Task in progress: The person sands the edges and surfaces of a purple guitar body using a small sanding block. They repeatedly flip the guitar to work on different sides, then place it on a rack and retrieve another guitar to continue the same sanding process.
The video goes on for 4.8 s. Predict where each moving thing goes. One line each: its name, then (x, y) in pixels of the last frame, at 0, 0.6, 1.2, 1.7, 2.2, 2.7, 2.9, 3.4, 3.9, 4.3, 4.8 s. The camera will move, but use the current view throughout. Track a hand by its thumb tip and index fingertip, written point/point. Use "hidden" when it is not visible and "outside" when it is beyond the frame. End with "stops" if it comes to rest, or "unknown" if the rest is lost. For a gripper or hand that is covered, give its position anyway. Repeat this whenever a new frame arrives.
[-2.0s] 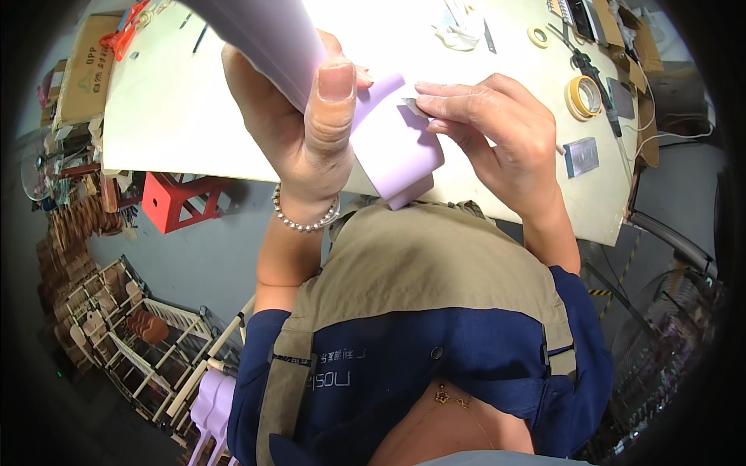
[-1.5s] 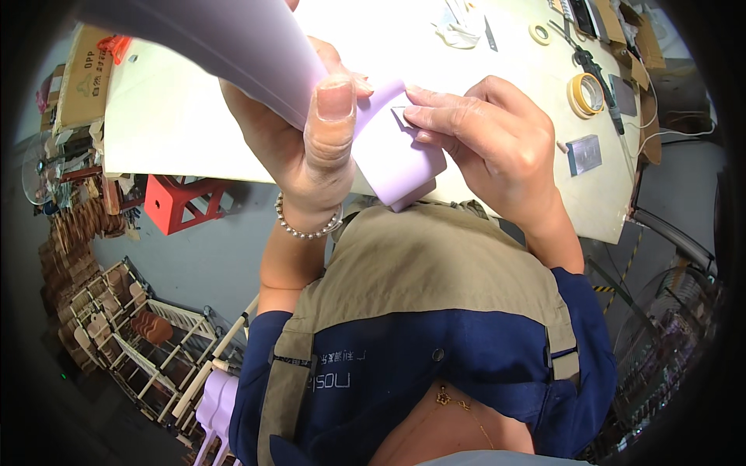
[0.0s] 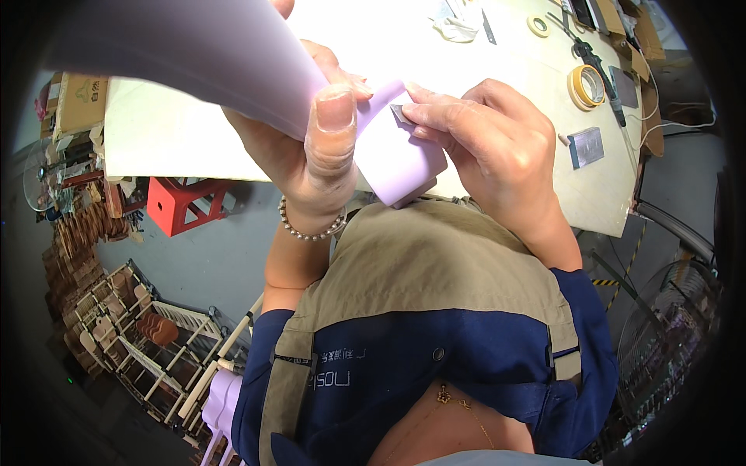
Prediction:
purple ukulele body with neck: (375, 133) (358, 134) (326, 107) (302, 147) (259, 197) (284, 183) (293, 176) (310, 168) (319, 159) (354, 122) (468, 88)
small metal scraper blade: (402, 114) (482, 81) (515, 122) (492, 117) (418, 163) (441, 100) (452, 98) (473, 105) (484, 109) (534, 113) (539, 121)
left hand: (326, 89)/(268, 6) (269, 71)/(237, 16) (181, 129)/(199, 128) (192, 189)/(206, 180) (254, 204)/(260, 188) (225, 210)/(226, 193) (196, 214)/(198, 196) (200, 199)/(196, 183) (195, 182)/(203, 154) (258, 125)/(232, 69) (508, 54)/(489, 13)
right hand: (431, 125)/(426, 106) (496, 87)/(476, 75) (508, 129)/(497, 123) (492, 128)/(478, 120) (423, 173)/(399, 163) (444, 114)/(426, 105) (456, 105)/(437, 99) (475, 113)/(456, 104) (483, 118)/(471, 111) (528, 121)/(519, 109) (533, 133)/(523, 119)

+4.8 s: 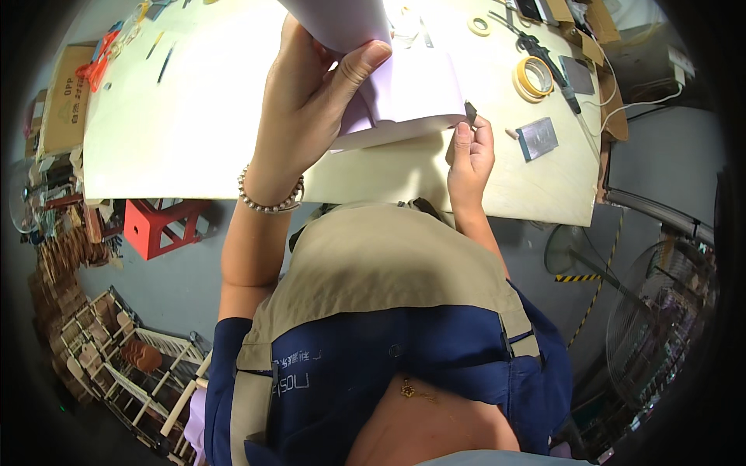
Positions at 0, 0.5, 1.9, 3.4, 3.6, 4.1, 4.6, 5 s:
purple ukulele body with neck: (379, 87) (404, 86) (343, 133) (337, 80) (356, 93) (355, 105) (339, 92) (329, 101)
small metal scraper blade: (470, 113) (481, 113) (448, 158) (450, 50) (443, 62) (551, 53) (439, 51) (351, 60)
cream masking tape roll: (468, 143) (468, 143) (468, 143) (394, 3) (401, 18) (510, 24) (415, 17) (359, 15)
left hand: (378, 42)/(367, 12) (416, 45)/(408, 8) (271, 137)/(274, 77) (357, 31)/outside (378, 50)/(372, 24) (361, 54)/(357, 51) (336, 35)/(336, 22) (241, 28)/outside
right hand: (463, 125)/(455, 114) (473, 124)/(466, 115) (446, 165)/(440, 150) (405, 54)/(405, 28) (404, 64)/(411, 38) (516, 17)/(512, 9) (364, 56)/(378, 34) (348, 73)/(342, 52)

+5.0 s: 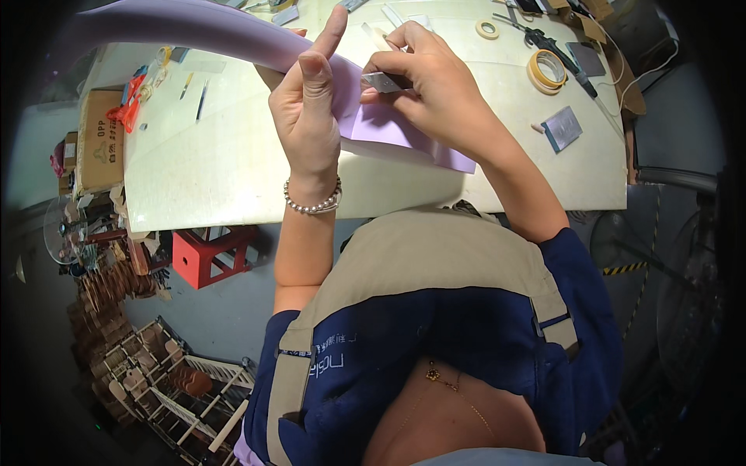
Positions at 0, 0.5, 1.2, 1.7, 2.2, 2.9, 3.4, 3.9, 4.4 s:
purple ukulele body with neck: (373, 116) (371, 111) (357, 106) (332, 115) (336, 132) (339, 133) (346, 132) (355, 140) (354, 149)
small metal scraper blade: (382, 82) (418, 45) (489, 146) (484, 133) (490, 140) (496, 145) hidden hidden hidden
cream masking tape roll: (382, 42) (424, 22) (520, 138) (510, 133) stops
left hand: (294, 62)/(336, 19) (313, 57)/(319, 16) (271, 78)/(276, 61) (234, 134)/(250, 126) (248, 163)/(266, 153) (244, 166)/(260, 154) (240, 168)/(259, 153) (240, 164)/(258, 149) (248, 153)/(260, 147)
right hand: (382, 93)/(374, 75) (383, 54)/(415, 33) (480, 143)/(490, 141) (484, 120)/(462, 109) (491, 127)/(459, 109) (499, 131)/(461, 105) (501, 136)/(475, 113) (505, 137)/(478, 118) (502, 142)/(510, 135)

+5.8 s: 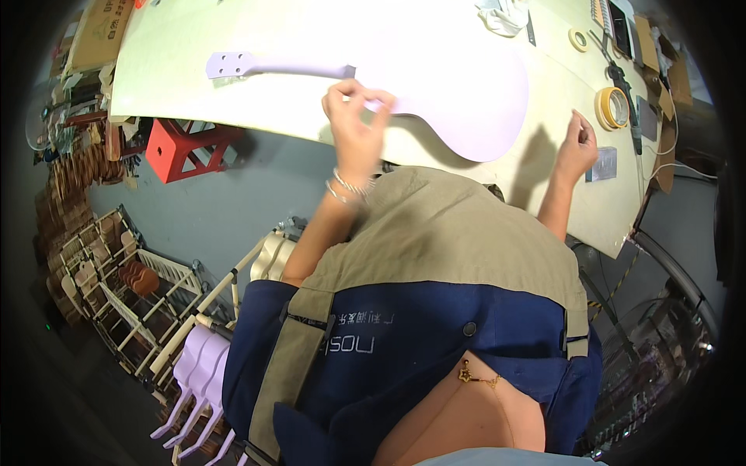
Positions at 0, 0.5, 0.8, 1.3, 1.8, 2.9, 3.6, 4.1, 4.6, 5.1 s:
purple ukulele body with neck: (408, 72) (408, 72) (408, 72) (408, 72) (423, 73) (439, 49) (434, 25) outside outside outside
small metal scraper blade: hidden hidden hidden hidden (540, 139) hidden hidden (590, 48) (502, 80) (526, 131)
white wiping cloth: (504, 16) (504, 16) (504, 16) (504, 16) (504, 16) (504, 16) (504, 16) (555, 30) (494, 19) (506, 62)
left hand: (403, 115)/(398, 111) (358, 76)/(344, 78) (343, 74)/(341, 76) (336, 71)/(297, 80) (276, 14)/(242, 16) outside outside outside unknown
right hand: (574, 118)/(574, 114) (566, 136)/(587, 130) (561, 134)/(579, 127) (555, 133)/(574, 128) (527, 119)/(516, 110) (546, 141)/(504, 133) (511, 46)/(519, 46) (553, 20)/(558, 25) (508, 57)/(503, 27) (510, 84)/(507, 59)

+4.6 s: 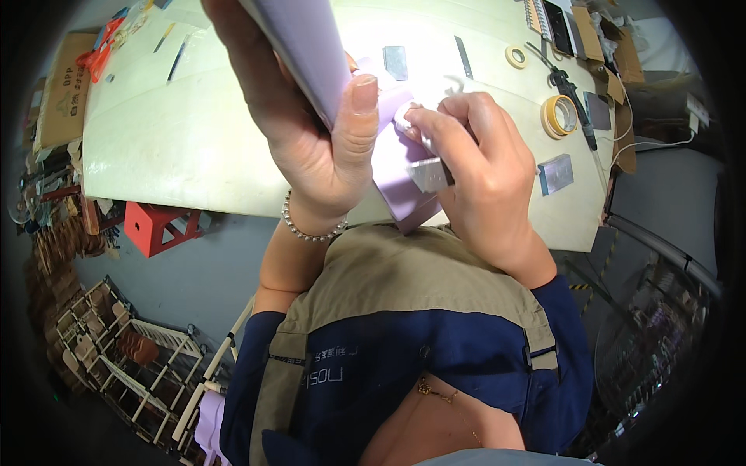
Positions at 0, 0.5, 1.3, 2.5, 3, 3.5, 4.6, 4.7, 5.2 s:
purple ukulele body with neck: (387, 134) (401, 144) (388, 131) (403, 124) (422, 133) (410, 133) (411, 136) (402, 137) (321, 121)
small metal scraper blade: (429, 175) (455, 219) hidden (513, 124) (528, 99) (555, 88) (478, 69) (493, 76) hidden
cream masking tape roll: (514, 172) (514, 172) (514, 172) (492, 79) (490, 88) (513, 79) (484, 51) (510, 74) (509, 154)
white wiping cloth: (415, 116) (427, 166) (522, 106) stops
left hand: (366, 71)/(213, 6) (390, 73)/outside (325, 13)/outside (429, 72)/(419, 57) (457, 74)/(449, 62) (437, 72)/(421, 62) (425, 89)/outside (398, 75)/outside (238, 58)/(199, 42)
right hand: (435, 144)/(425, 120) (439, 173)/(430, 157) (536, 113)/(548, 108) (471, 101)/(488, 84) (483, 63)/(478, 58) (520, 67)/(508, 43) (453, 68)/(467, 62) (484, 84)/(499, 78) (470, 159)/(482, 148)

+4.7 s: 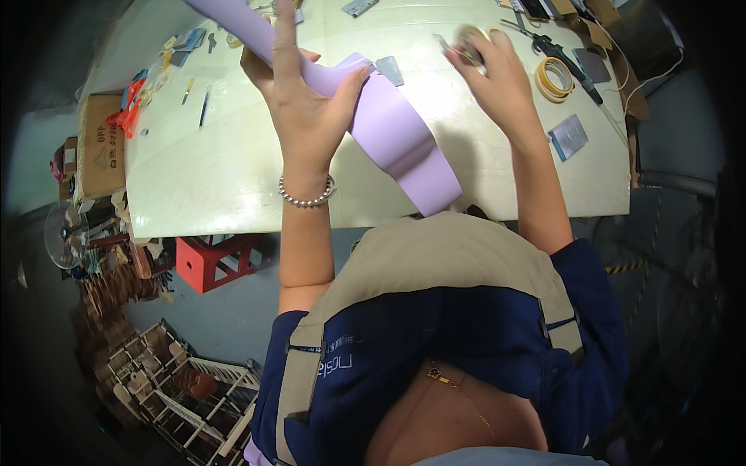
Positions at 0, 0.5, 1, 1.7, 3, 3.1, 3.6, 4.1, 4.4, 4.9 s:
purple ukulele body with neck: (379, 112) (325, 125) (348, 142) (406, 122) (382, 140) (385, 140) (255, 225) (248, 265) (251, 308) (316, 360)
cream masking tape roll: (470, 43) (515, 128) stops
left hand: (363, 67)/outside (248, 85)/(218, 80) (222, 177)/(197, 136) (247, 159)/(220, 107) (290, 184)/(250, 134) (291, 186)/(249, 135) (193, 185)/(173, 168) (194, 215)/(166, 211) (221, 272)/(195, 274) (324, 326)/(309, 337)
right hand: (451, 59)/(465, 51) (480, 141)/(489, 129) (491, 155)/(474, 132) (509, 124)/(487, 114) (460, 123)/(434, 137) (452, 131)/(429, 148) (456, 135)/(439, 157) (449, 135)/(437, 157) (447, 123)/(436, 145) (432, 113)/(423, 138)

